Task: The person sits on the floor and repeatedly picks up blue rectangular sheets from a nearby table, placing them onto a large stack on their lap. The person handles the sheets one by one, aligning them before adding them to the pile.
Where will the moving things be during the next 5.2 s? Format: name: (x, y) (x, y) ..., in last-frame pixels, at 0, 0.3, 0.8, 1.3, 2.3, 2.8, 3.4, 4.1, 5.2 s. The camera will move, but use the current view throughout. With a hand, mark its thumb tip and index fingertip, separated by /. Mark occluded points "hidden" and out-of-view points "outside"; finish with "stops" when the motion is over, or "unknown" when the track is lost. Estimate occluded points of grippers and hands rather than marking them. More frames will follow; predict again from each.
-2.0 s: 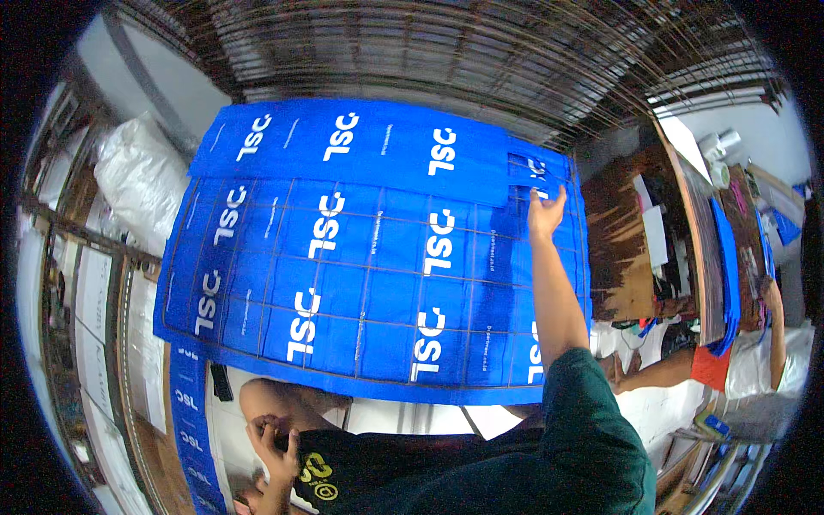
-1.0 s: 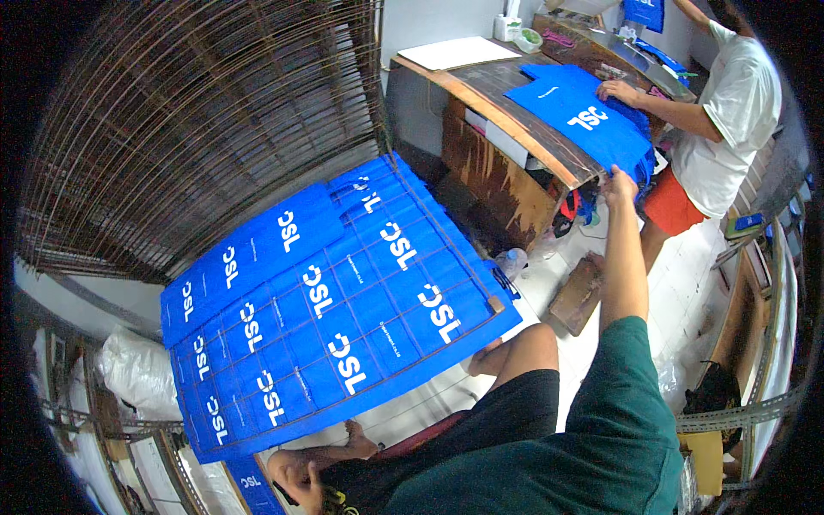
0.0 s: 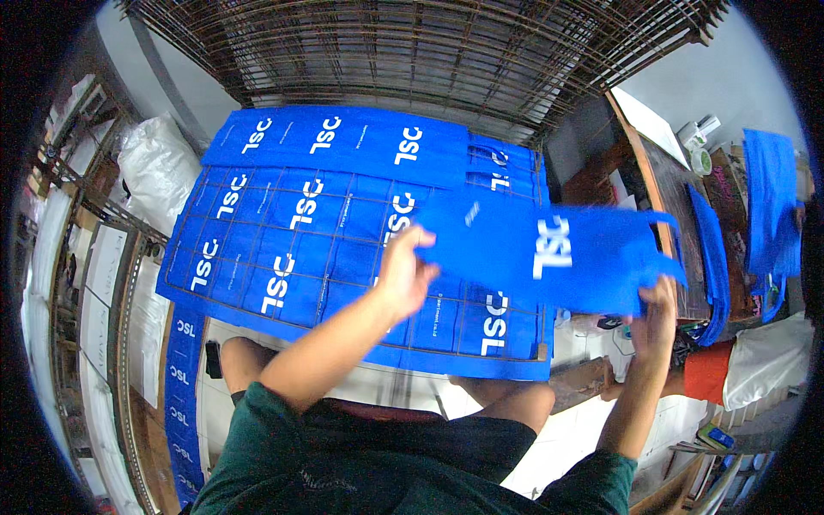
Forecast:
blue DSL tote bag: (541, 247) (513, 152) (491, 169) stops
left hand: (434, 238)/(439, 223) (443, 184)/(437, 163) (436, 180)/(429, 164) (443, 187)/(440, 170) (436, 230)/(432, 202) (377, 428)/(373, 413) (388, 419)/(373, 409) stops
right hand: (652, 292)/(652, 272) (584, 205)/(585, 198) (548, 203)/(559, 198) (554, 203)/(566, 193) (568, 211)/(577, 209) (610, 344)/(628, 344) (549, 378)/(551, 379) stops

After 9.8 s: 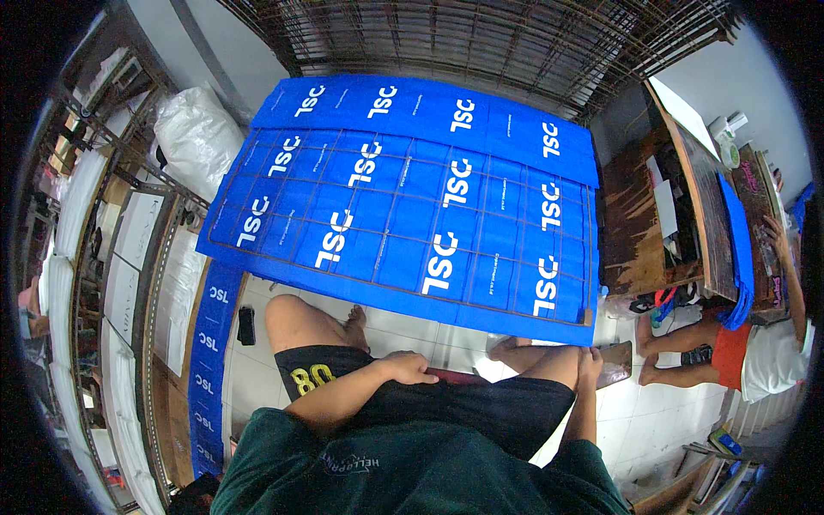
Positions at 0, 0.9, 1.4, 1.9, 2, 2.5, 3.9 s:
left hand: (437, 382)/(417, 376) (438, 380)/(417, 375) (438, 380)/(418, 374) (433, 380)/(410, 374) (432, 381)/(409, 373) (428, 378)/(407, 372) (413, 360)/(397, 349)
right hand: (586, 347)/(586, 348) (586, 345)/(586, 346) (586, 348)/(587, 348) (584, 348)/(586, 348) (585, 348)/(586, 350) (580, 349)/(583, 350) (759, 279)/(762, 278)

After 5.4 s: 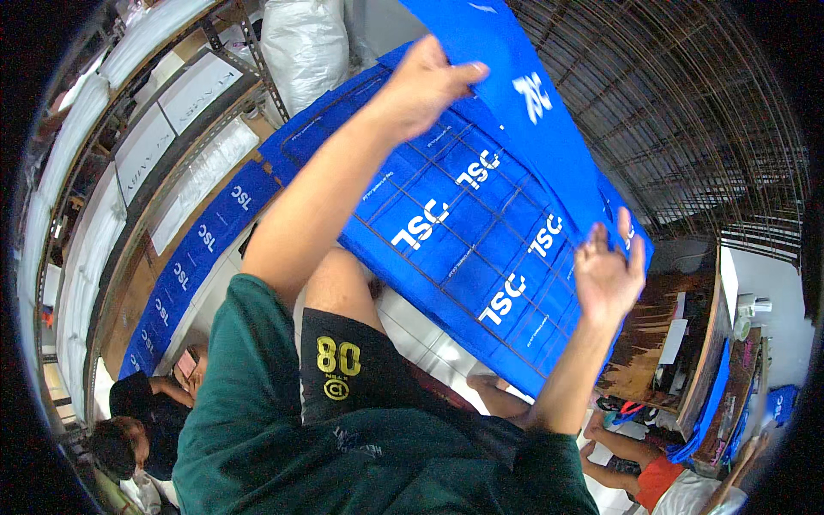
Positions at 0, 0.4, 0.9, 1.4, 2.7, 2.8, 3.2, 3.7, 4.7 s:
blue DSL tote bag: (521, 90) (410, 84) (391, 107) (398, 107) (395, 101) stops
left hand: (488, 69)/(493, 42) (370, 85)/(349, 73) (345, 119)/(321, 104) (355, 117)/(330, 104) (373, 326)/(368, 301) (415, 351)/(417, 326) (430, 384)/(437, 364) (422, 381)/(422, 362) (432, 386)/(427, 374)
right hand: (643, 238)/(626, 211) (502, 168)/(508, 163) (474, 175)/(482, 173) (481, 184)/(497, 183) (557, 361)/(560, 356) (565, 379)/(567, 376) (598, 430)/(607, 432) (704, 446)/(697, 438) (698, 422)/(705, 424)

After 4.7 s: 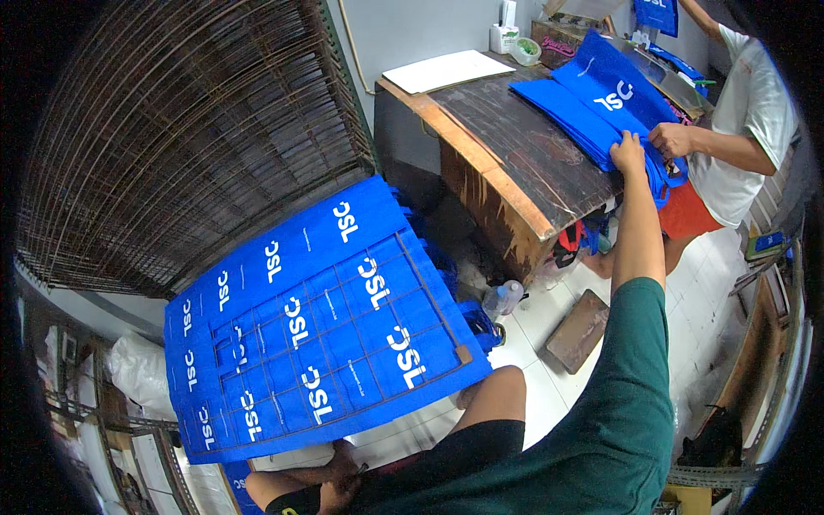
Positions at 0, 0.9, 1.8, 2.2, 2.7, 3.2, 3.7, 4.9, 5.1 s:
blue DSL tote bag: (614, 93) (591, 100) (373, 323) (201, 275) (124, 312) (185, 338) (207, 346) (232, 352) (232, 351)
left hand: (359, 483)/(352, 479) (370, 483)/(360, 477) (249, 262)/(245, 241) (50, 224)/(53, 197) unknown
right hand: (617, 145)/(625, 130) (621, 130)/(621, 117) (509, 317)/(443, 270) (324, 375)/(340, 309) (243, 374)/(238, 364) (291, 289)/(292, 285) (291, 308)/(293, 297) (310, 324)/(309, 311) (312, 323)/(312, 311)

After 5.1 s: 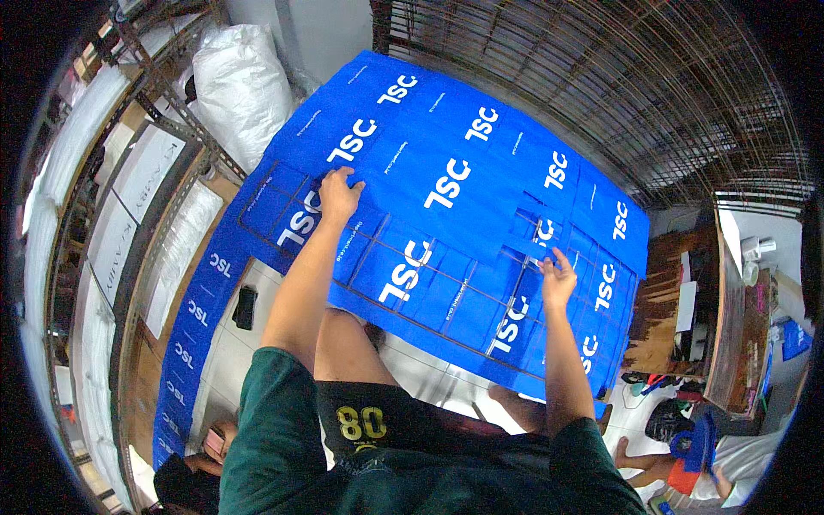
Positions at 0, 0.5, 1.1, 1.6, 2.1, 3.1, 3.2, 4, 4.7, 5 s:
left hand: (361, 185)/(349, 172) (358, 186)/(347, 173) (355, 182)/(336, 160) (385, 306)/(366, 274) (465, 432)/(459, 408) (459, 410)/(457, 398) (459, 412)/(457, 401) (461, 411)/(442, 399) (461, 412)/(443, 396) (457, 416)/(437, 402)
right hand: (547, 260)/(552, 250) (540, 262)/(547, 253) (549, 265)/(554, 261) (588, 311)/(596, 303) (527, 397)/(530, 390) (477, 410)/(479, 396) (477, 409)/(479, 395) (474, 413)/(476, 405) (471, 416)/(474, 409) (467, 416)/(469, 407)

